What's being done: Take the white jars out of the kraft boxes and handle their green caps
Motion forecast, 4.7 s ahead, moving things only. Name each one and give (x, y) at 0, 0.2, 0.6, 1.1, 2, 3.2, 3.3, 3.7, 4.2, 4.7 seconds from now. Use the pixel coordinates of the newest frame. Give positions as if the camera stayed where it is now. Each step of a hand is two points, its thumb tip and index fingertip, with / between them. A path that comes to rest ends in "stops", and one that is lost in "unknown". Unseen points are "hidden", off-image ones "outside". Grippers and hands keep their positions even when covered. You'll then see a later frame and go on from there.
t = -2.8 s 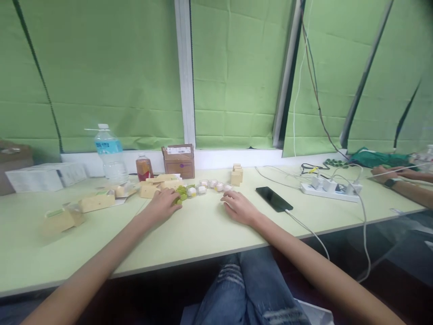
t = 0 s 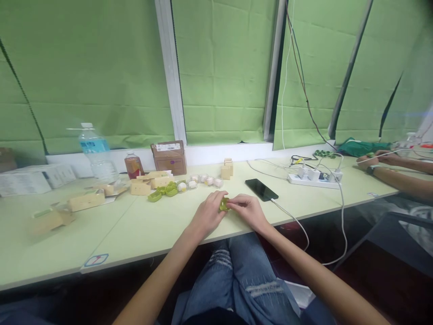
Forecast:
right hand: (226, 205)/(225, 204) (227, 205)/(222, 206) (229, 207)/(224, 212) (229, 207)/(225, 211) (230, 206)/(228, 209) (231, 209)/(226, 211) (232, 209)/(227, 214) (232, 209)/(228, 217) stops

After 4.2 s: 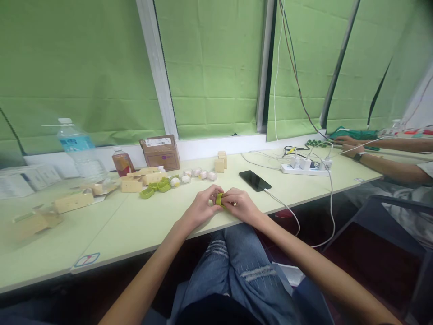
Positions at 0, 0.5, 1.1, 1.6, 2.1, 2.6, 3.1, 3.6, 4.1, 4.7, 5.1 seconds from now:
green cap: (219, 199) (219, 199) (218, 198) (216, 198) (212, 198) (210, 196) (211, 197) (213, 197) (218, 196) stops
left hand: (222, 208)/(224, 195) (222, 208)/(223, 196) (221, 207)/(220, 196) (216, 206)/(216, 195) (213, 205)/(215, 196) (210, 203)/(212, 195) (212, 204)/(214, 195) (214, 204)/(215, 194) (223, 205)/(218, 194) (225, 206)/(215, 197) (223, 203)/(212, 196)
right hand: (223, 200)/(220, 210) (223, 201)/(222, 211) (220, 202)/(216, 203) (219, 206)/(217, 205) (225, 205)/(222, 208) (222, 206)/(220, 209) (223, 200)/(219, 203) (221, 200)/(216, 197) (220, 199)/(216, 202) stops

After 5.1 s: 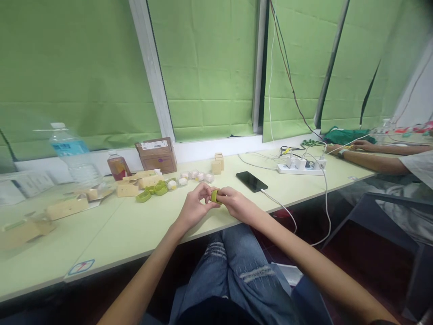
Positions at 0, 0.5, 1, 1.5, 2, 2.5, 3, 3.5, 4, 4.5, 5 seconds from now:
green cap: (214, 196) (218, 197) (214, 195) (217, 197) (215, 195) (221, 194) (224, 196) (223, 195) (222, 185) (229, 189) (228, 190)
left hand: (219, 205)/(209, 198) (223, 206)/(210, 200) (219, 202)/(206, 196) (222, 206)/(207, 198) (219, 205)/(204, 196) (221, 205)/(218, 186) (216, 201)/(221, 202) (211, 199)/(212, 205) (223, 190)/(221, 198) (180, 183)/(179, 178) (178, 189)/(176, 181)
right hand: (222, 201)/(213, 206) (222, 200)/(221, 208) (227, 198)/(213, 201) (226, 198)/(220, 206) (221, 198)/(222, 196) (221, 190)/(219, 196) (223, 200)/(221, 199) (222, 198)/(223, 200) (222, 192)/(217, 183) (223, 194)/(224, 186) (222, 197)/(223, 186)

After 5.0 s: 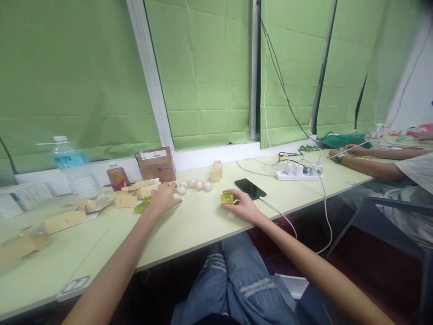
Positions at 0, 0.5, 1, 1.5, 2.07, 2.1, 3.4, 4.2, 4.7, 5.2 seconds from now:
small white jar: (176, 197) (178, 187) (180, 191) (189, 201) (184, 204) (184, 204) (188, 207) (201, 198) (217, 204) (218, 203)
left hand: (177, 198)/(176, 189) (177, 182)/(179, 182) (176, 186)/(185, 188) (188, 185)/(191, 200) (196, 194)/(191, 208) (197, 194)/(192, 207) (191, 196)/(186, 204) (212, 202)/(208, 189) (221, 209)/(222, 200) (223, 207)/(224, 197)
right hand: (221, 206)/(222, 194) (220, 208)/(220, 197) (219, 213)/(216, 197) (218, 213)/(216, 199) (218, 211)/(217, 197) (218, 211)/(217, 197) (220, 213)/(217, 199) (218, 215)/(219, 202) (218, 215)/(214, 201) (219, 211)/(216, 199)

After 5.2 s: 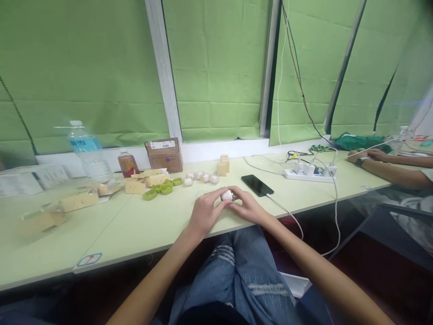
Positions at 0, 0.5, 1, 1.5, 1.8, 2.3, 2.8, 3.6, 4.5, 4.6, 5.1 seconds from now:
right hand: (225, 204)/(222, 192) (225, 204)/(221, 192) (224, 204)/(221, 193) (223, 206)/(222, 191) (224, 204)/(222, 192) (224, 204)/(223, 192) (226, 204)/(225, 191) (223, 207)/(219, 196) (224, 205)/(220, 201) (224, 205)/(220, 202) (224, 206)/(222, 207)

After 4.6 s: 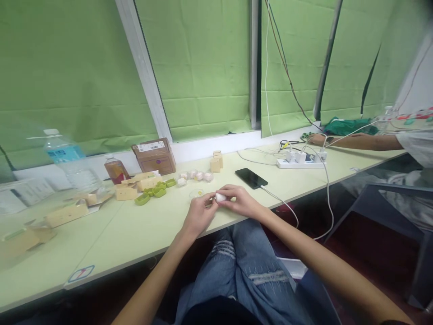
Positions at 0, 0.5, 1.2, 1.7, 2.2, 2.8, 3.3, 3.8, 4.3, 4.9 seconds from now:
green cap: hidden hidden hidden hidden hidden (213, 204) (213, 205) (219, 196) (217, 201) (226, 190)
small white jar: (221, 198) (221, 197) (220, 195) (217, 198) (217, 198) (217, 200) (218, 201) (214, 196) (217, 197) (222, 189)
left hand: (218, 203)/(224, 195) (218, 202)/(224, 195) (222, 201)/(220, 189) (221, 203)/(220, 194) (218, 203)/(222, 195) (216, 205)/(218, 204) (218, 204)/(220, 203) (221, 202)/(214, 197) (226, 203)/(219, 197) (214, 196)/(213, 209)
right hand: (218, 203)/(213, 199) (218, 203)/(216, 205) (219, 202)/(211, 191) (221, 199)/(215, 199) (220, 203)/(214, 199) (222, 204)/(215, 197) (224, 203)/(215, 197) (222, 201)/(215, 192) (220, 205)/(214, 192) (224, 196)/(222, 187)

